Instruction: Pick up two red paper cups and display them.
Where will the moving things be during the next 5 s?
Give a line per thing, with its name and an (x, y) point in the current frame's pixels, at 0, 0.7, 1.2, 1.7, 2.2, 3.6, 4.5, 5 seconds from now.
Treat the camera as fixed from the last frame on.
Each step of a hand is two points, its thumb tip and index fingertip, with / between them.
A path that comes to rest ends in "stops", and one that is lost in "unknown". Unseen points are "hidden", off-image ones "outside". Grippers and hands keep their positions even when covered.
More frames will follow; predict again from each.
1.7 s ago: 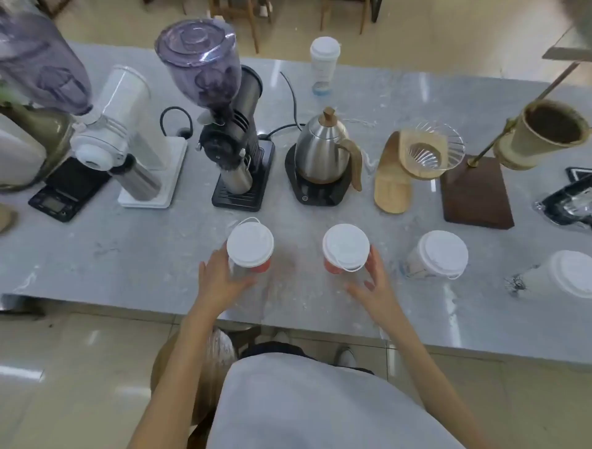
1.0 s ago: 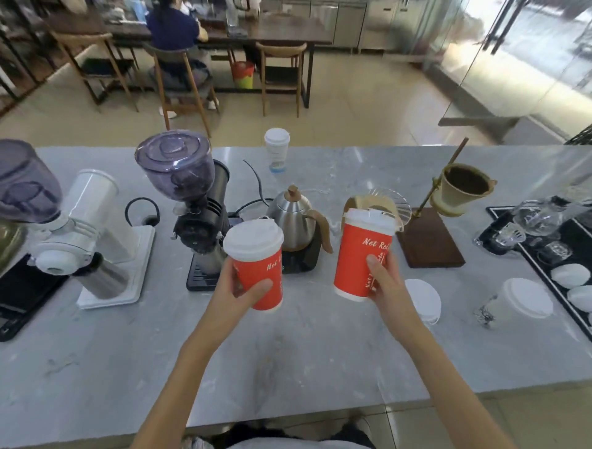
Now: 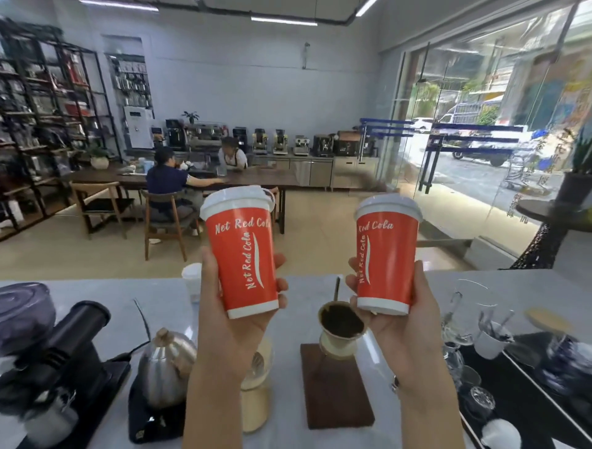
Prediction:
red paper cup with white lid: (242, 252) (302, 281) (309, 288) (321, 288) (313, 286) (296, 278) (269, 286) (253, 291)
red paper cup with white lid: (386, 254) (406, 276) (412, 279) (425, 285) (425, 284) (391, 279) (382, 272) (367, 278)
left hand: (217, 253)/(265, 245) (306, 291)/(307, 271) (338, 304)/(297, 271) (350, 298)/(300, 267) (313, 299)/(298, 273) (325, 284)/(275, 264) unknown
right hand: (417, 265)/(375, 257) (433, 292)/(396, 278) (442, 294)/(393, 280) (458, 302)/(399, 290) (461, 303)/(400, 290) (414, 286)/(358, 283) (357, 292)/(410, 260) (387, 286)/(350, 282)

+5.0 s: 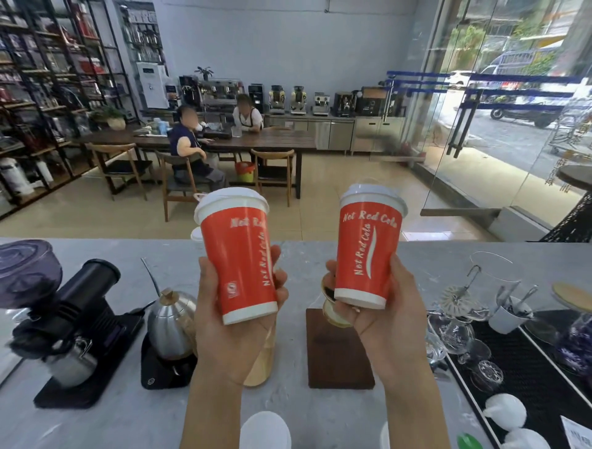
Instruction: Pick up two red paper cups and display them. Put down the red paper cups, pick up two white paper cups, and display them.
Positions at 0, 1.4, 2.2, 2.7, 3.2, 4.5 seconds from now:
red paper cup with white lid: (239, 256) outside outside outside hidden hidden
red paper cup with white lid: (368, 246) (144, 447) (133, 444) (133, 444) hidden hidden
white illustrated paper cup with lid: (265, 433) (265, 433) (265, 433) (292, 409) (335, 198) (352, 231)
white illustrated paper cup with lid: (385, 437) (385, 437) (385, 437) (401, 415) (430, 204) (448, 225)
left hand: (218, 254)/(269, 244) outside/(41, 436) outside outside/(288, 401) (320, 204)/(353, 203) (347, 239)/(369, 233)
right hand: (390, 256)/(351, 250) outside/(157, 443) outside (379, 447)/(405, 409) (434, 229)/(414, 221) (461, 244)/(430, 234)

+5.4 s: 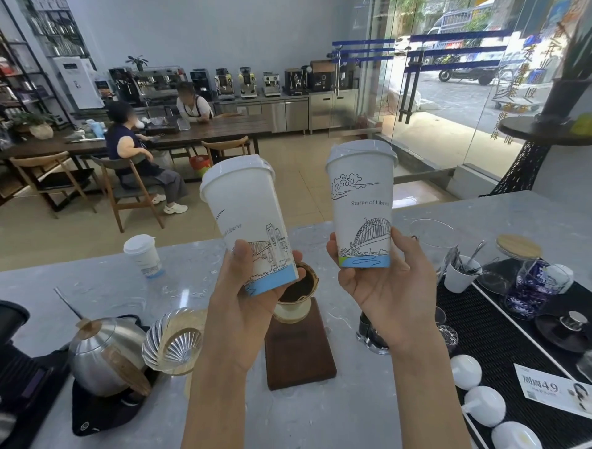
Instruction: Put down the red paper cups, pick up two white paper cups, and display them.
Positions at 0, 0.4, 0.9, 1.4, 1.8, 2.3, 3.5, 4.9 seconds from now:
white illustrated paper cup with lid: (251, 225) (252, 238) (250, 238) (257, 242) (251, 236) (242, 238) (244, 328) outside
white illustrated paper cup with lid: (363, 205) (364, 206) (358, 211) (363, 224) (355, 225) (349, 219) (368, 307) (378, 429)
left hand: (248, 250)/(264, 225) (255, 250)/(259, 227) (267, 246)/(243, 229) (265, 250)/(240, 228) (259, 243)/(236, 224) (222, 243)/(266, 224) (268, 360)/(228, 321) outside
right hand: (384, 227)/(348, 216) (381, 233)/(349, 216) (381, 232)/(341, 225) (388, 231)/(340, 232) (377, 232)/(331, 231) (342, 236)/(358, 215) (338, 347)/(360, 305) outside

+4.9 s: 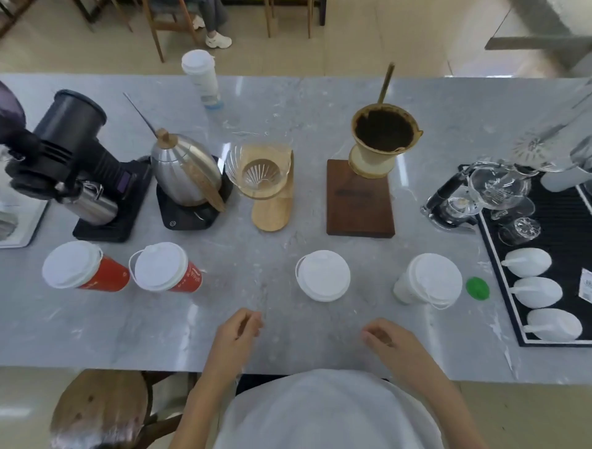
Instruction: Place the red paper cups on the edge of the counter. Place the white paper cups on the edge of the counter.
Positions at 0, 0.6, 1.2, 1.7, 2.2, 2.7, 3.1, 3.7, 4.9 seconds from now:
red paper cup with white lid: (88, 268) (88, 268) (91, 270) outside (229, 72) (253, 76) (256, 74) (258, 78) (258, 78)
red paper cup with white lid: (168, 269) (168, 269) (149, 264) outside (290, 67) (314, 76) stops
left hand: (257, 315)/(264, 325) (56, 296)/(37, 281) (89, 276)/(67, 244) outside (238, 55)/(216, 36) (261, 74)/(247, 57) (266, 75)/(249, 51) (271, 87)/(248, 48) (346, 299)/(325, 252)
right hand: (364, 338)/(362, 342) (143, 308)/(157, 238) (124, 279)/(144, 231) outside (274, 57)/(303, 35) (303, 73)/(325, 51) (302, 74)/(326, 55) (303, 64)/(333, 50) (430, 306)/(453, 265)

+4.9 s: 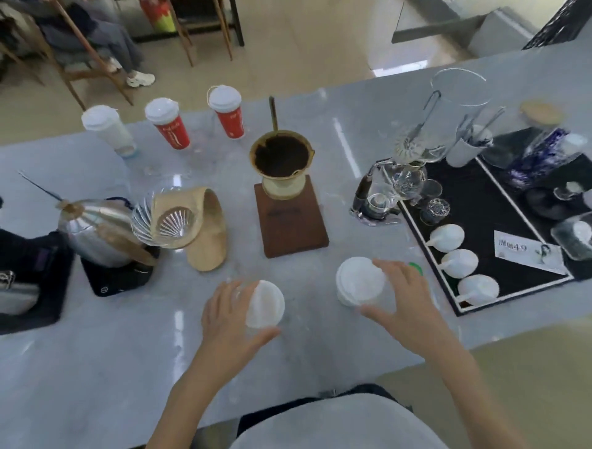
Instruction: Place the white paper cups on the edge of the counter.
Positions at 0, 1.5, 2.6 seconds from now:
white illustrated paper cup with lid: (264, 305) (264, 82) (274, 98)
white illustrated paper cup with lid: (360, 282) (321, 72) (337, 95)
left hand: (280, 327)/(256, 284) (277, 64)/(252, 47) (286, 95)/(266, 77)
right hand: (360, 310)/(373, 266) (305, 54)/(320, 25) (325, 87)/(340, 65)

